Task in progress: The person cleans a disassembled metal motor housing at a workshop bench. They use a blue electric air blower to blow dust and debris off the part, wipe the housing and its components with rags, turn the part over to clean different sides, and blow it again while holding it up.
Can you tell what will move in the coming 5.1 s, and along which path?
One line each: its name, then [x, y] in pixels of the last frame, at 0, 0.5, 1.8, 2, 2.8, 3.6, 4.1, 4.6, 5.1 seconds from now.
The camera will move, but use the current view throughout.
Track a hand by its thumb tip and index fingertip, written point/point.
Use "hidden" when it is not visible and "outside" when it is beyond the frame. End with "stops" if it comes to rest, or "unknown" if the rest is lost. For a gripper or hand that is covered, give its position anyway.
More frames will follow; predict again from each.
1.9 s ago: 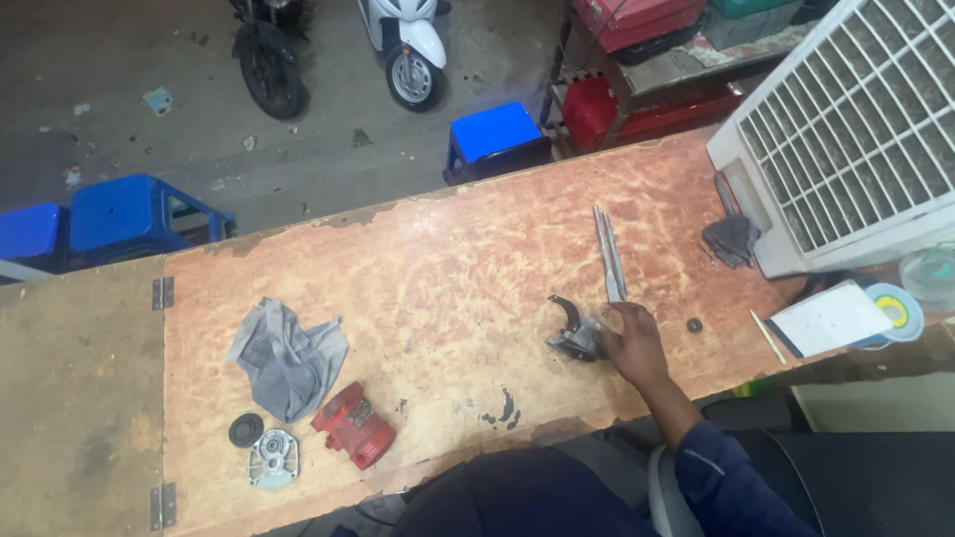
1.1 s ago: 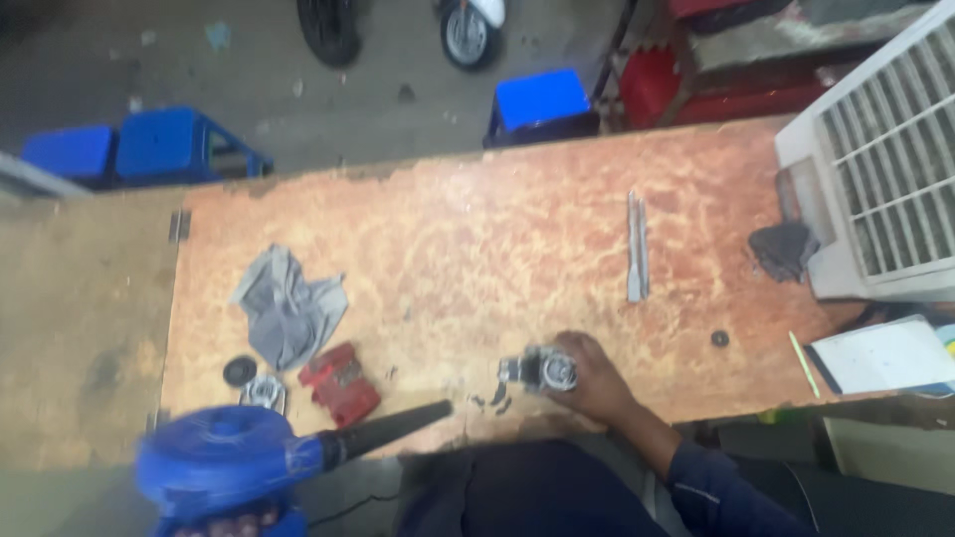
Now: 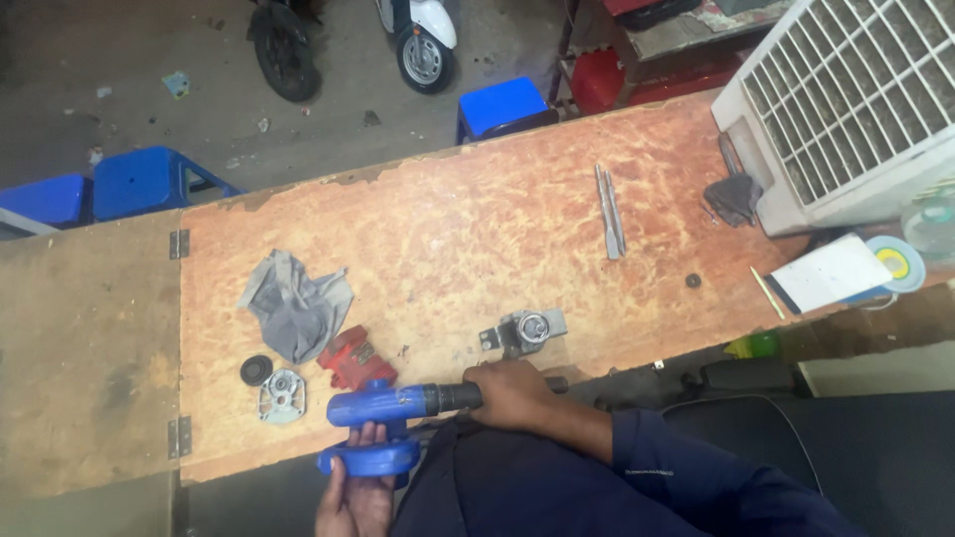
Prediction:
grey metal gear housing: [524, 331] [524, 331] [527, 327] [525, 327] [540, 320] [547, 315] stops
blue electric air blower: [382, 413] [366, 452] [414, 476] [424, 490] [439, 483] stops
left hand: [331, 456]/[358, 428] [358, 534]/[336, 493] [468, 495]/[439, 497] [471, 499]/[446, 522] [491, 487]/[463, 506] [483, 482]/[448, 482] [481, 488]/[456, 502] [488, 484]/[461, 504] [488, 483]/[464, 506]
right hand: [472, 412]/[475, 393] [457, 440]/[458, 425] [528, 360]/[521, 309] [531, 361]/[523, 307] [537, 345]/[543, 301] [538, 340]/[551, 294] stops

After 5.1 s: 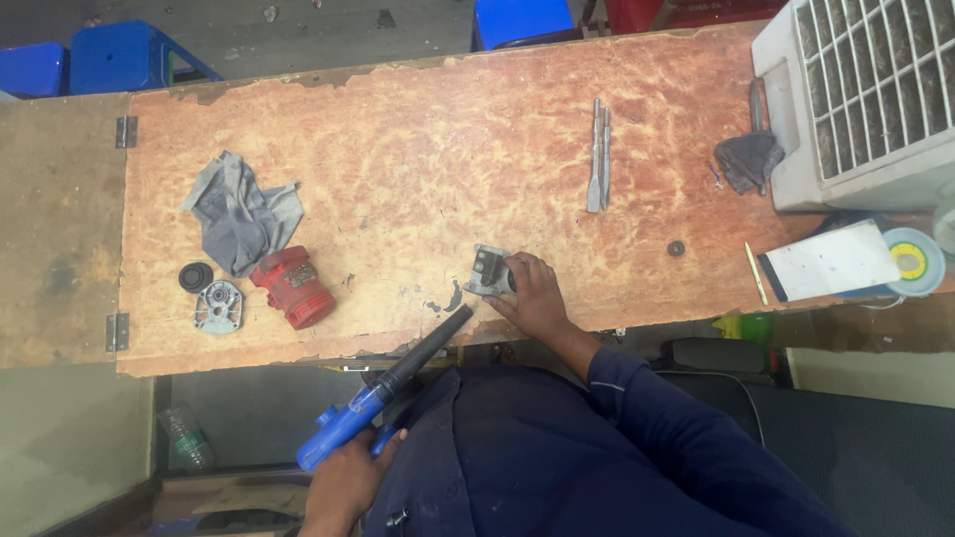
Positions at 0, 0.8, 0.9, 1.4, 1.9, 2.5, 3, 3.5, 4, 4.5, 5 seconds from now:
grey metal gear housing: [492, 272] [517, 269] [511, 273] [488, 298] [488, 301] [489, 299] [486, 291] [487, 289] [473, 285] [468, 280] [467, 279]
left hand: [400, 432]/[376, 448] [400, 431]/[375, 435] [400, 432]/[375, 434] [406, 432]/[376, 426] [401, 431]/[373, 431] [400, 429]/[376, 434] [404, 415]/[368, 393] [402, 429]/[371, 433] [385, 438]/[365, 448] [391, 436]/[362, 446] [392, 435]/[360, 441]
right hand: [480, 297]/[501, 250] [496, 263]/[508, 238] [495, 268]/[504, 243] [475, 304]/[473, 279] [479, 317]/[480, 284] [480, 315]/[480, 282] [478, 296]/[485, 259] [490, 289]/[499, 262] [463, 324]/[455, 274] [465, 307]/[456, 281] [475, 299]/[458, 281]

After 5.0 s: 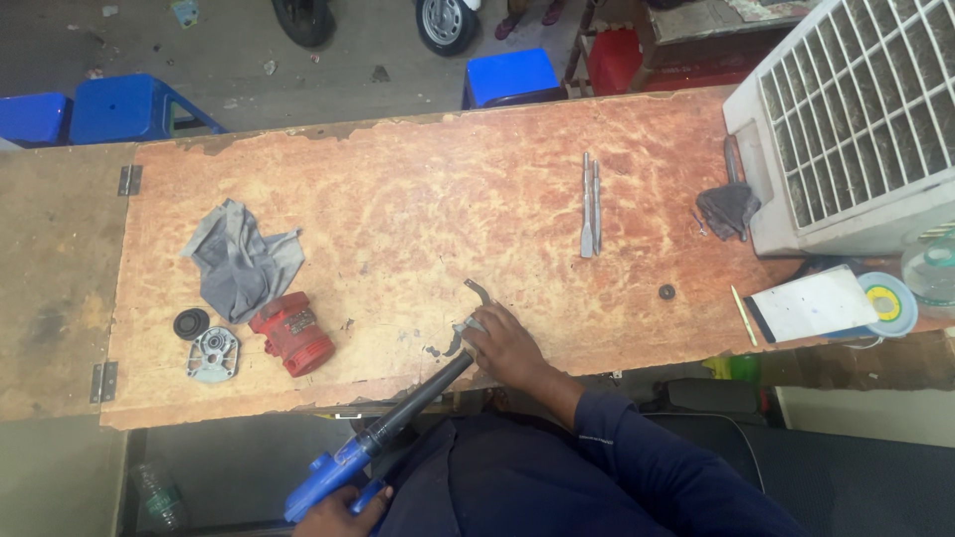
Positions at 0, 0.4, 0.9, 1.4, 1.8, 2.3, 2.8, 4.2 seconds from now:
grey metal gear housing: [470, 327] [472, 325] [469, 334] [471, 329] [467, 326] [469, 332] [470, 336] [479, 345]
blue electric air blower: [334, 474] [334, 476] [336, 476] [355, 455] [337, 468] [335, 479] stops
left hand: [391, 489]/[358, 496] [389, 491]/[357, 498] [389, 493]/[363, 506] [417, 452]/[384, 436] [388, 463]/[363, 458] [390, 497]/[364, 508] [395, 505]/[370, 517] [398, 507]/[367, 515]
right hand: [477, 346]/[462, 329] [477, 350]/[460, 321] [470, 356]/[459, 333] [469, 363]/[456, 327] [469, 354]/[458, 328] [470, 359]/[453, 331] [470, 365]/[458, 314] [483, 380]/[474, 325]

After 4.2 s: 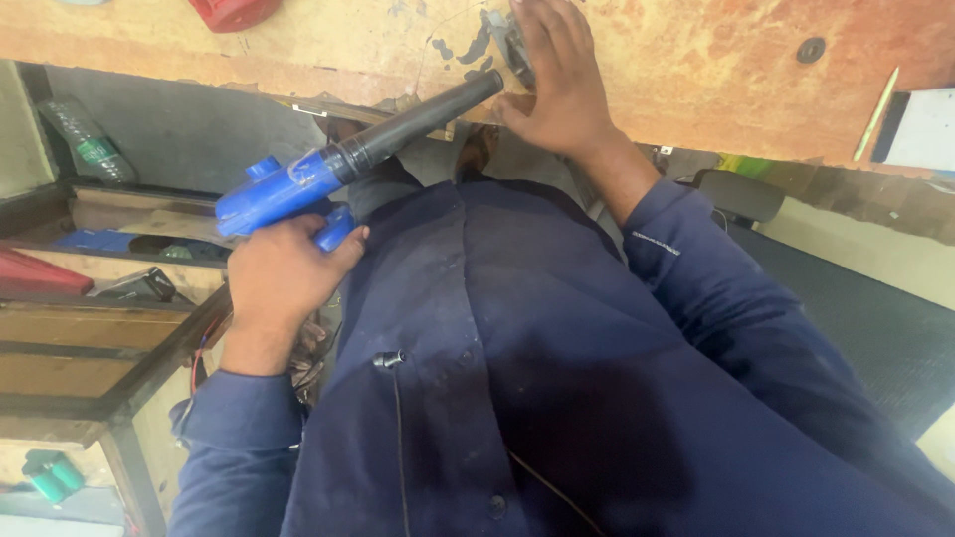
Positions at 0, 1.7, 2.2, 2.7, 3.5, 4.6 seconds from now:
grey metal gear housing: [512, 43] [541, 63] [536, 64] [532, 56] [543, 37] [591, 157]
blue electric air blower: [286, 191] hidden outside outside hidden hidden
light grey rag: outside outside outside outside outside [504, 34]
right hand: [501, 102]/[517, 2] [534, 131]/[580, 63] [511, 138]/[565, 77] [508, 138]/[553, 50] [516, 99]/outside [570, 235]/[596, 91]

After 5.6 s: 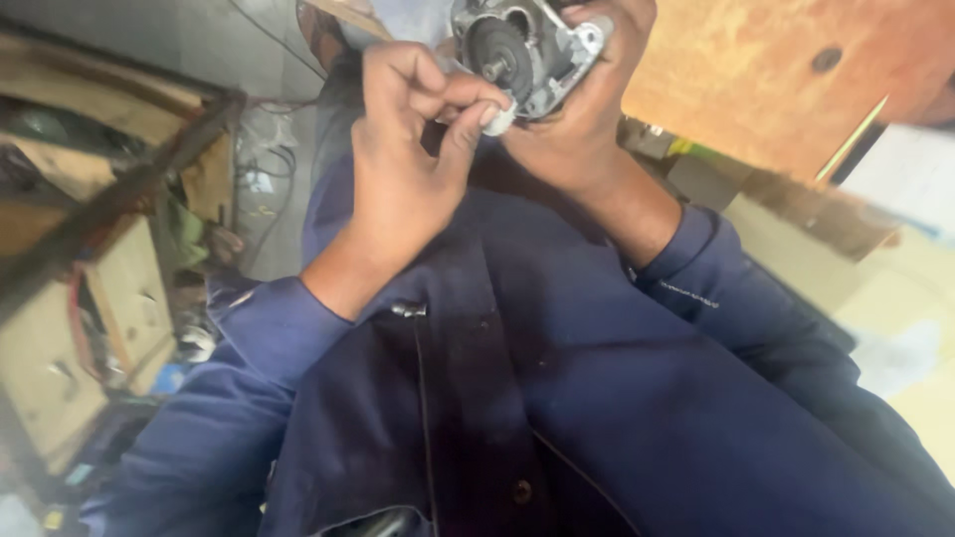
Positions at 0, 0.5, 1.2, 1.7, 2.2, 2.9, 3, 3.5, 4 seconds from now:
grey metal gear housing: [522, 54] [370, 167] [241, 405] [280, 441] [291, 447] [323, 354] [334, 336] [394, 193] outside
light grey rag: [498, 116] [362, 98] [296, 310] [291, 315] [280, 275] [354, 239] stops
left hand: [486, 101]/[438, 82] [381, 278]/[291, 265] [273, 468]/[260, 464] outside/[218, 534] [271, 483]/[233, 499] [279, 431]/[269, 416] [284, 424]/[276, 407] [304, 365]/[299, 353] [340, 340]/[332, 329]
right hand: [462, 103]/[580, 10] [342, 238]/[386, 121] [266, 383]/[228, 430] [323, 444]/[245, 442] [324, 436]/[255, 465] [354, 378]/[310, 337] [361, 360]/[324, 320] [402, 240]/[399, 146] [370, 5]/outside

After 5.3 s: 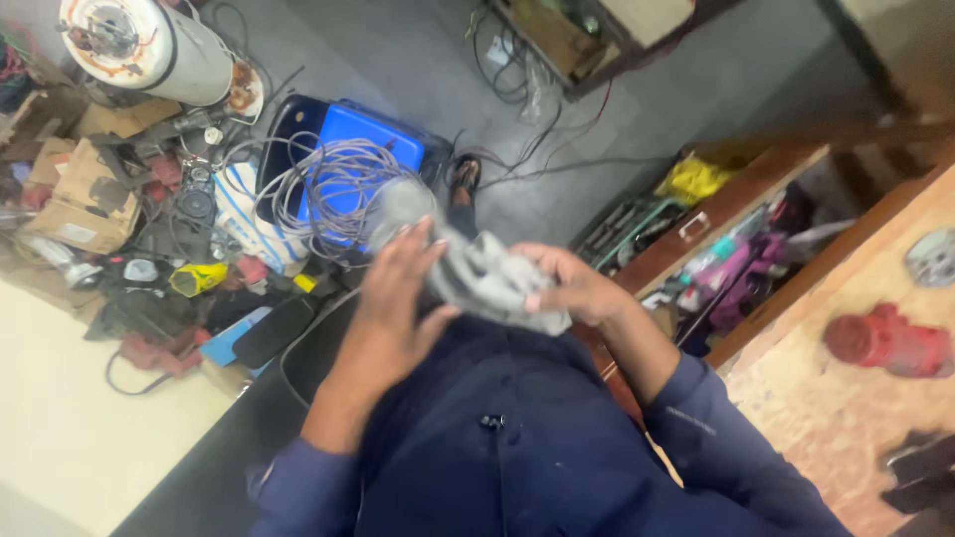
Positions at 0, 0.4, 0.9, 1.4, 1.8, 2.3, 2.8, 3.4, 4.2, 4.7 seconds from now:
grey metal gear housing: hidden hidden hidden hidden hidden hidden hidden [777, 496] [755, 362] outside
light grey rag: [475, 273] [509, 202] [544, 125] [588, 142] [579, 211] [679, 262] [548, 175] [471, 161] [463, 142] outside
left hand: [441, 311]/[432, 255] [465, 245]/[448, 215] [413, 109]/[415, 73] [486, 154]/[484, 143] [609, 225]/[640, 202] [666, 359]/[728, 330] [591, 219]/[596, 182] [462, 182]/[478, 142] [469, 125]/[485, 97] outside
right hand: [522, 293]/[492, 253] [588, 193]/[589, 155] [701, 134]/[715, 101] [713, 78]/[748, 24] [640, 236]/[661, 177] [752, 228]/[686, 210] [664, 231]/[641, 195] [684, 383]/[741, 380] [749, 360]/[772, 347] outside

